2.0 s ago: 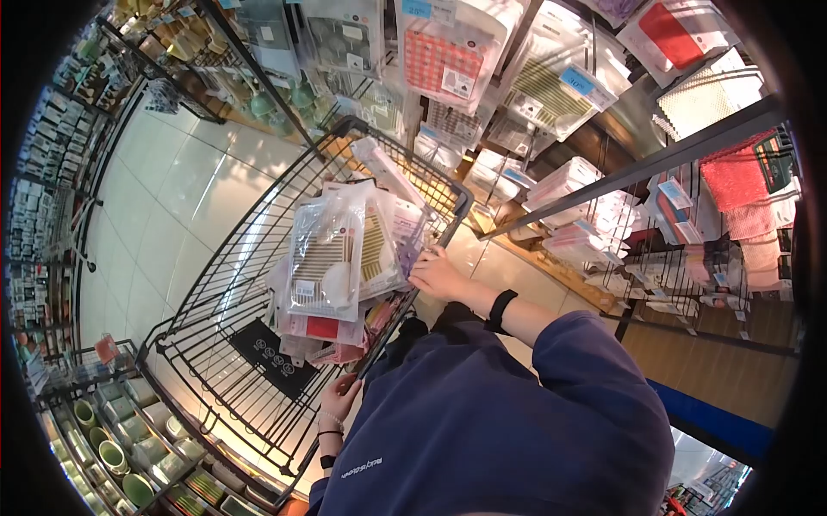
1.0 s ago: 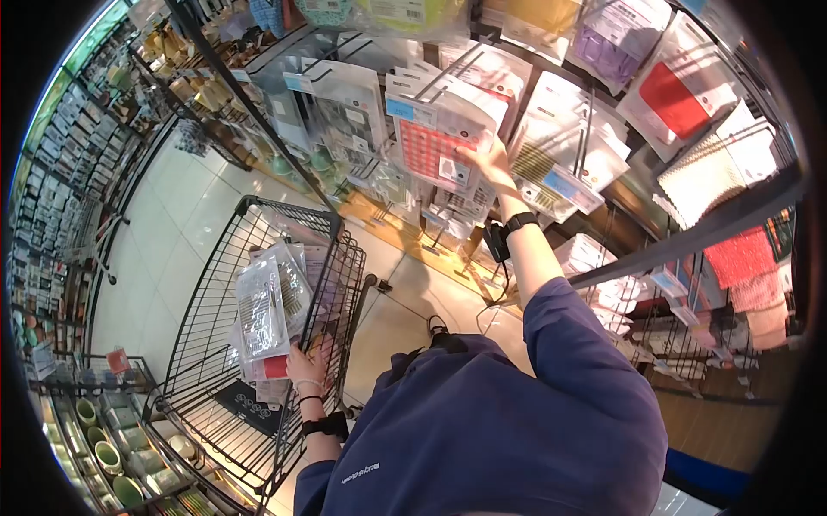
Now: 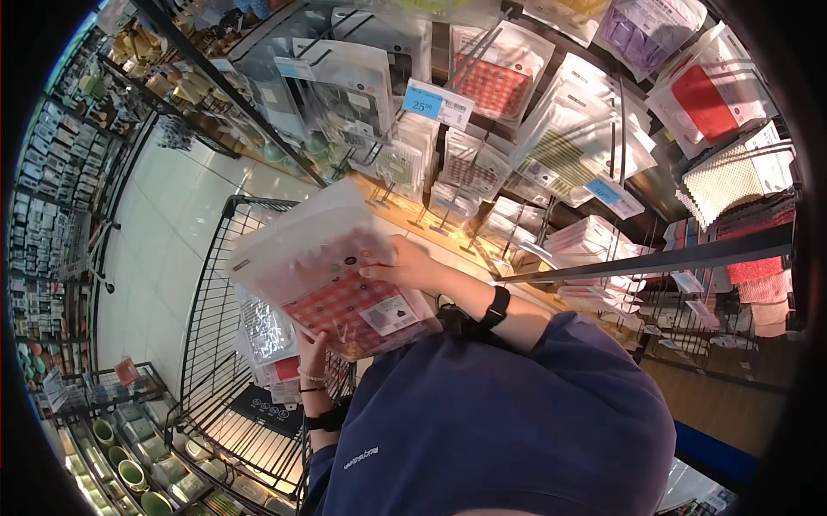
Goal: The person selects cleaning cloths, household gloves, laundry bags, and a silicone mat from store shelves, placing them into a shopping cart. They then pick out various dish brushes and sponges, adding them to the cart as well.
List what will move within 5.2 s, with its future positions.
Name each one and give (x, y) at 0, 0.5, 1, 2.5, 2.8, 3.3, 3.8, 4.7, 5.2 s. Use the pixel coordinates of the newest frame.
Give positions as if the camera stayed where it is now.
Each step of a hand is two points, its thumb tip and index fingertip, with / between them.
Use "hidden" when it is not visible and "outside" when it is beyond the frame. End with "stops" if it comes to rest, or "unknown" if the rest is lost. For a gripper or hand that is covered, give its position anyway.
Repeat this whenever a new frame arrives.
black wire shopping cart: (258, 355) (258, 355) (258, 355) (258, 355) (258, 355) (258, 355) (258, 355) (258, 355) (256, 321)
red checkered cloth packs: (333, 277) (269, 319) (261, 325) (230, 344) stops
dark patterned cloth pack: (346, 93) (346, 93) (346, 93) (247, 322) (253, 320) (256, 317) (251, 328) stops
yellow round silicone mat: outside outside outside outside outside outside outside (267, 261) (267, 261)
left hand: (325, 333)/(313, 315) (266, 353)/(268, 343) (305, 341)/(294, 335) (231, 371)/(231, 366) (237, 360)/(228, 356) (246, 352)/(243, 344) (256, 341)/(257, 330) (277, 352)/(281, 342) (319, 326)/(304, 308)
right hand: (365, 274)/(359, 260) (343, 278)/(337, 259) (373, 125)/(399, 95) outside outside outside outside (321, 304)/(325, 295) (432, 304)/(435, 300)

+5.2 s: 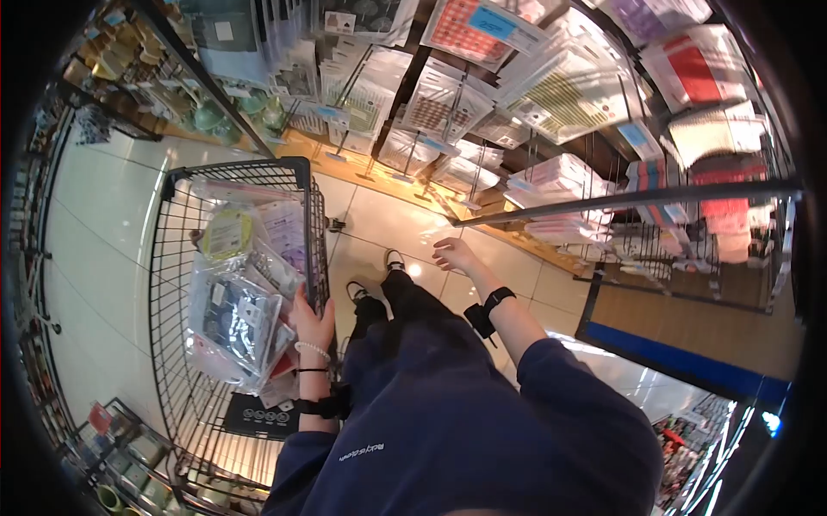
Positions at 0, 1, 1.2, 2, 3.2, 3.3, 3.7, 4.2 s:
black wire shopping cart: (239, 316) (266, 228) (267, 227) (229, 257) (219, 426) (211, 419) (184, 402) (147, 361)
brown striped cloth pack: hidden (401, 151) (403, 152) (399, 250) (157, 243) (162, 258) stops
left hand: (326, 301)/(301, 284) (316, 226)/(296, 216) (319, 218)/(295, 212) (312, 224)/(291, 212) (271, 259)/(245, 240) (268, 262)/(242, 243) (251, 257)/(224, 245) (223, 252)/(199, 247)
right hand: (436, 250)/(435, 245) (422, 157)/(424, 143) (422, 155)/(426, 153) (419, 256)/(420, 255) (197, 228)/(198, 230) (245, 250)/(246, 252) (354, 206)/(348, 210) (280, 83)/(303, 60)

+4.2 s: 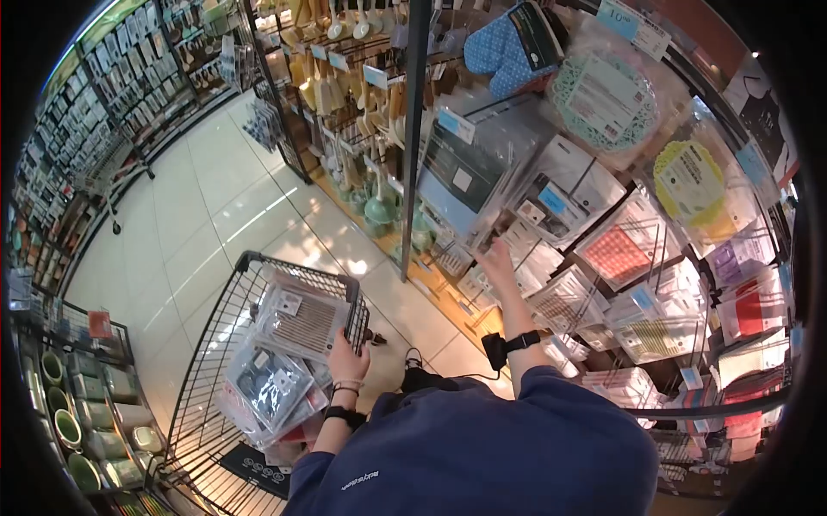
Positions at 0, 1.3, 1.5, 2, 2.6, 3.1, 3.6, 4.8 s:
black wire shopping cart: (258, 387) (274, 354) stops
blue and black laundry bag pack: (457, 174) (468, 168) (468, 170) (463, 173) (433, 218) (292, 285) (265, 415) (268, 371)
left hand: (363, 347)/(343, 330) (369, 321)/(348, 295) (384, 308)/(367, 279) (423, 296)/(420, 265) (398, 259)/(365, 215) (262, 315)/(261, 310) (223, 419)/(223, 434) (326, 309)/(327, 308)
right hand: (474, 252)/(493, 239) (471, 183)/(503, 175) (482, 173)/(515, 165) (473, 182)/(484, 183) (479, 223)/(479, 216) (410, 234)/(403, 220) (380, 268)/(373, 265) (476, 239)/(492, 229)

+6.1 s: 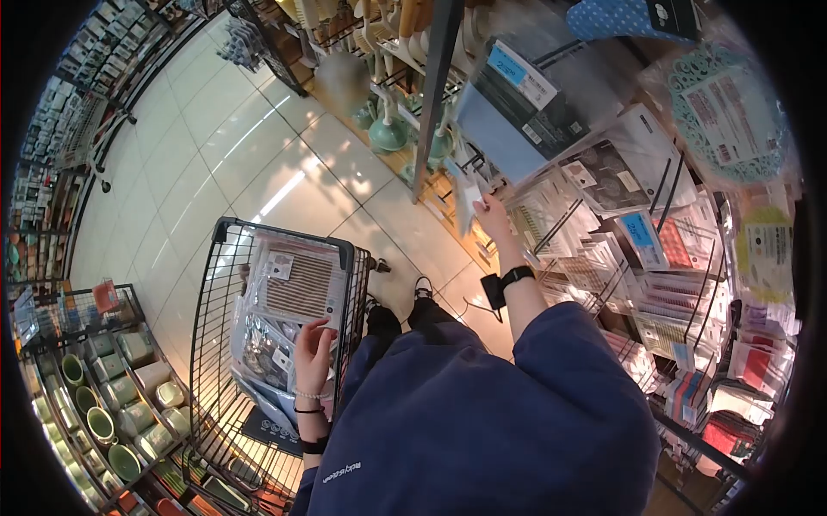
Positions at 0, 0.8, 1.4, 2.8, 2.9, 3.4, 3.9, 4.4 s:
black wire shopping cart: (274, 361) (274, 361) (274, 361) (274, 361) (274, 361) (274, 361) (245, 398) (233, 359)
dark tree-print cloth pack: (468, 193) (173, 339) (289, 369) (258, 362) stops
blue and pink dotted oven mitts: (623, 18) (623, 18) (623, 18) outside outside (241, 280) (231, 307) (231, 307)
left hand: (328, 332)/(326, 322) (235, 371)/(224, 361) (283, 384)/(266, 373) (295, 356)/(279, 333) (294, 355)/(278, 332) (284, 350)/(270, 325) (325, 428)/(312, 415) (322, 418)/(314, 417)
right hand: (474, 203)/(480, 198) (224, 380)/(203, 360) (362, 262)/(358, 250) outside/(673, 6) outside/(690, 16) (429, 157)/(442, 89) (276, 288)/(274, 249) (301, 298)/(310, 295)

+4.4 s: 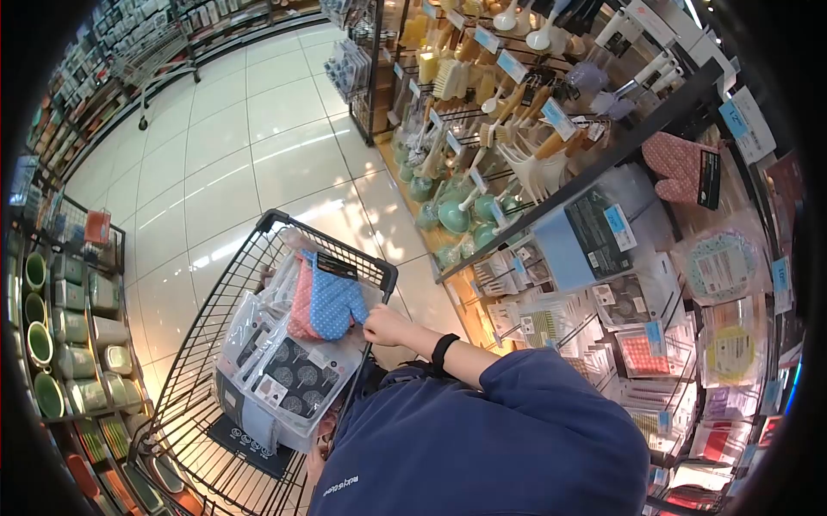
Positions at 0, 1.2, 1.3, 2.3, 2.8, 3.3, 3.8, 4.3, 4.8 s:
black wire shopping cart: (269, 368) (225, 219) (223, 212) (227, 128) (234, 112) (249, 66) stops
wooden-handled dish brushes: hidden outside outside outside outside outside (308, 11) (264, 28) (231, 97)

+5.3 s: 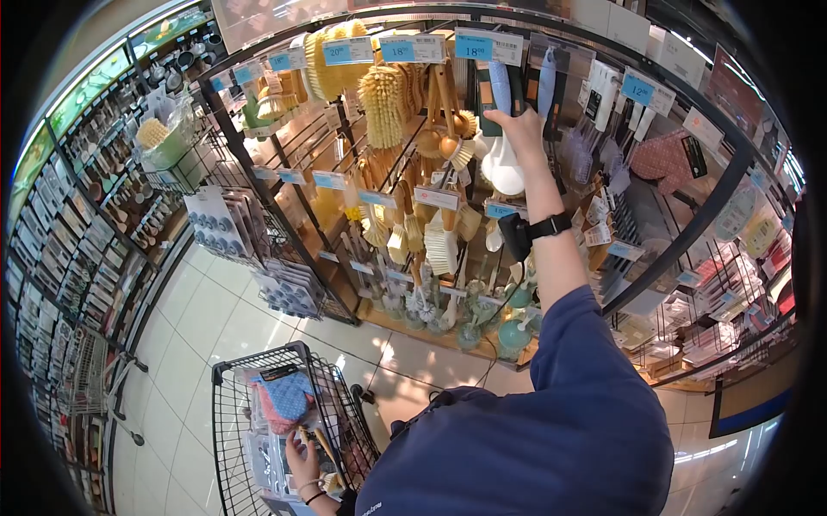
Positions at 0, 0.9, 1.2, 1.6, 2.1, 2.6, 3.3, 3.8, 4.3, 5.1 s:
blue-handled white dish brush: (501, 123) (491, 119) (489, 128) (470, 137) (470, 135) (432, 152) (292, 401) (286, 458) (274, 456) (274, 456)
scrub brush with bamboo handle: (323, 64) (323, 64) (323, 64) (323, 64) (323, 64) (323, 64) (323, 64) (323, 64) (323, 55) (301, 36)
left hand: (311, 445)/(292, 433) (315, 437)/(299, 423) (317, 433)/(302, 419) (320, 434)/(304, 420) (327, 432)/(311, 416) (335, 417)/(318, 400) (324, 414)/(326, 418) (282, 449)/(282, 455) (294, 411)/(286, 407) (296, 407)/(286, 399)
right hand: (489, 113)/(501, 111) (482, 105)/(509, 93) (482, 119)/(503, 102) (470, 114)/(481, 97) (470, 121)/(486, 108) (429, 156)/(448, 125) (329, 306)/(319, 273) (308, 95)/(341, 77) (299, 84)/(322, 89) (298, 56)/(332, 33)

